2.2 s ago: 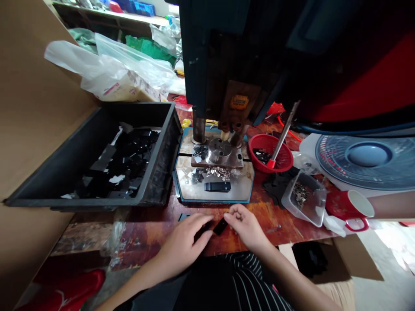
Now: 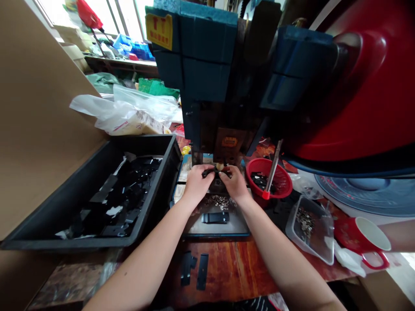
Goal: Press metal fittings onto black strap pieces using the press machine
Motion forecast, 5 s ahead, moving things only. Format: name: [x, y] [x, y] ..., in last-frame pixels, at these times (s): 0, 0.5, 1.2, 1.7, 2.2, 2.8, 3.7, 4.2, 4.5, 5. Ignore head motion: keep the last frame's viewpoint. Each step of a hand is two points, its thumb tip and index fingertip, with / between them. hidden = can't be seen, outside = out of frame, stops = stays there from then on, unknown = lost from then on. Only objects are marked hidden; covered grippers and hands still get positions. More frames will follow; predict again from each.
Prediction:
left hand: [212, 172]/[214, 168] [216, 173]/[219, 168] [198, 209]/[198, 203] [197, 211]/[197, 205] [188, 203]/[191, 201] [197, 202]/[199, 199] [202, 181]/[204, 178] [202, 182]/[204, 179] [202, 182]/[203, 179] [204, 177]/[206, 173]
right hand: [222, 173]/[221, 171] [222, 173]/[220, 170] [241, 198]/[237, 195] [242, 223]/[237, 213] [239, 235]/[236, 221] [241, 237]/[235, 235] [216, 179]/[215, 173] [218, 183]/[216, 176] [218, 185]/[215, 177] [216, 187]/[215, 175]

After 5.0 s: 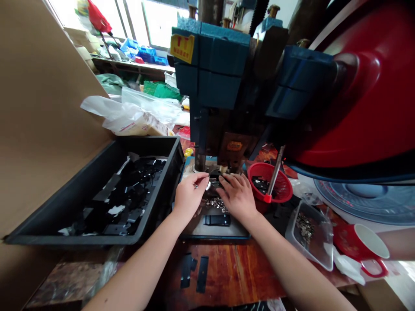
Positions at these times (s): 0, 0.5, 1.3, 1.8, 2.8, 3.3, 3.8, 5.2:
black strap piece: [217, 178] [217, 178] [217, 178] [217, 178] [217, 178] [230, 175] hidden hidden
black strap piece: [185, 271] [185, 271] [185, 271] [185, 271] [185, 271] [186, 267] [187, 263] [209, 205]
left hand: [207, 179]/[209, 175] [214, 174]/[215, 173] [212, 174]/[214, 173] [206, 175]/[207, 171] [195, 209]/[199, 203] [187, 280]/[196, 252] [190, 263]/[197, 260] [199, 205]/[203, 198]
right hand: [218, 188]/[218, 177] [224, 186]/[221, 177] [222, 185]/[220, 178] [241, 185]/[236, 180] [271, 197]/[256, 196] [229, 175]/[231, 176] [236, 208]/[229, 207] [225, 192]/[219, 189]

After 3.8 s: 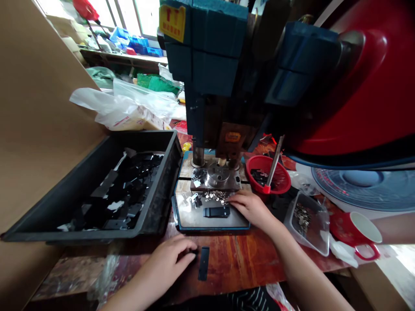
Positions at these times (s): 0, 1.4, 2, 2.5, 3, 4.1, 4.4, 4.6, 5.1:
black strap piece: [188, 254] [207, 198] [210, 191] [218, 169] [219, 167] [215, 170] stops
left hand: [191, 254]/[197, 251] [198, 198]/[202, 191] [207, 195]/[205, 181] [214, 170]/[215, 167] [213, 169]/[219, 163] [197, 227]/[199, 210] [191, 231]/[197, 222] [188, 233]/[197, 227] [189, 215]/[195, 210]
right hand: [235, 201]/[228, 200] [224, 185]/[218, 182] [218, 192]/[213, 192] [224, 170]/[221, 169] [224, 168]/[221, 167] [240, 218]/[234, 207] [241, 230]/[234, 222] [242, 232]/[234, 228] [230, 180]/[228, 182]

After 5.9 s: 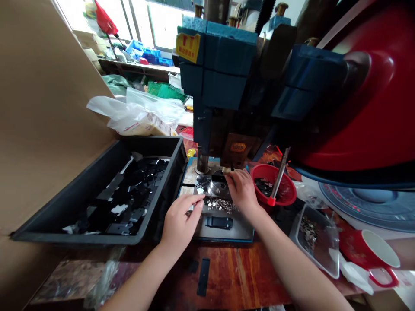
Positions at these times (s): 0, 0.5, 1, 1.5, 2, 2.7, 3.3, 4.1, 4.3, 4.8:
left hand: [200, 202]/[205, 198] [200, 205]/[204, 201] [203, 197]/[206, 193] [210, 179]/[212, 175] [212, 176]/[215, 173] [212, 175]/[214, 172] [216, 175]/[217, 174] [205, 180]/[206, 175] [197, 204]/[200, 197] [195, 220]/[200, 212]
right hand: [228, 177]/[225, 177] [227, 184]/[223, 184] [226, 176]/[224, 177] [222, 184]/[221, 179] [222, 185]/[220, 180] [220, 188]/[219, 179] [227, 185]/[224, 178] [256, 192]/[245, 190] [278, 204]/[257, 202] [273, 202]/[255, 202]

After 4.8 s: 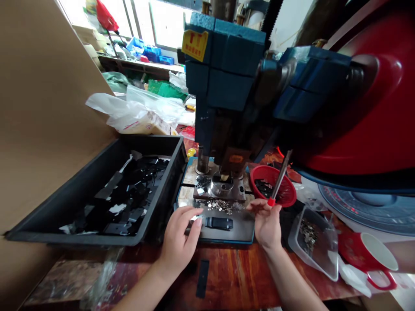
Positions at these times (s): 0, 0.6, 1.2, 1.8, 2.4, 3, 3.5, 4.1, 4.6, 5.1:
black strap piece: [222, 180] [249, 177] hidden hidden hidden hidden hidden hidden hidden hidden
black strap piece: [189, 267] [188, 266] [190, 260] [208, 204] [208, 206] [212, 201] [223, 177] [223, 176] [222, 180] [222, 180]
left hand: [195, 221]/[200, 213] [179, 265]/[184, 261] [185, 259]/[188, 259] [202, 203]/[203, 196] [200, 204]/[201, 193] [209, 202]/[210, 191] [219, 178]/[220, 175] [217, 176]/[220, 170] [195, 239]/[199, 220] [188, 241]/[197, 233]
right hand: [274, 204]/[255, 204] [252, 178]/[253, 181] [233, 216]/[229, 217] [227, 181]/[224, 182] [225, 201]/[218, 196] [219, 202]/[215, 201] [229, 179]/[228, 178] [231, 178]/[229, 174] [246, 223]/[242, 215] [245, 235]/[241, 223]

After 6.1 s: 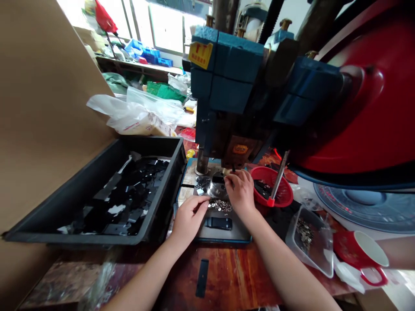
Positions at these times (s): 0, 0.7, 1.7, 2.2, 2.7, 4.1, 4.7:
left hand: [206, 202]/[211, 199] [208, 186]/[209, 181] [215, 177]/[217, 173] [206, 182]/[208, 178] [200, 204]/[202, 198] [201, 255]/[208, 251] [205, 278]/[205, 265]
right hand: [227, 178]/[225, 178] [223, 185]/[221, 181] [223, 189]/[222, 180] [264, 199]/[250, 195] [268, 205]/[253, 203] [230, 215]/[227, 216] [226, 183]/[223, 181]

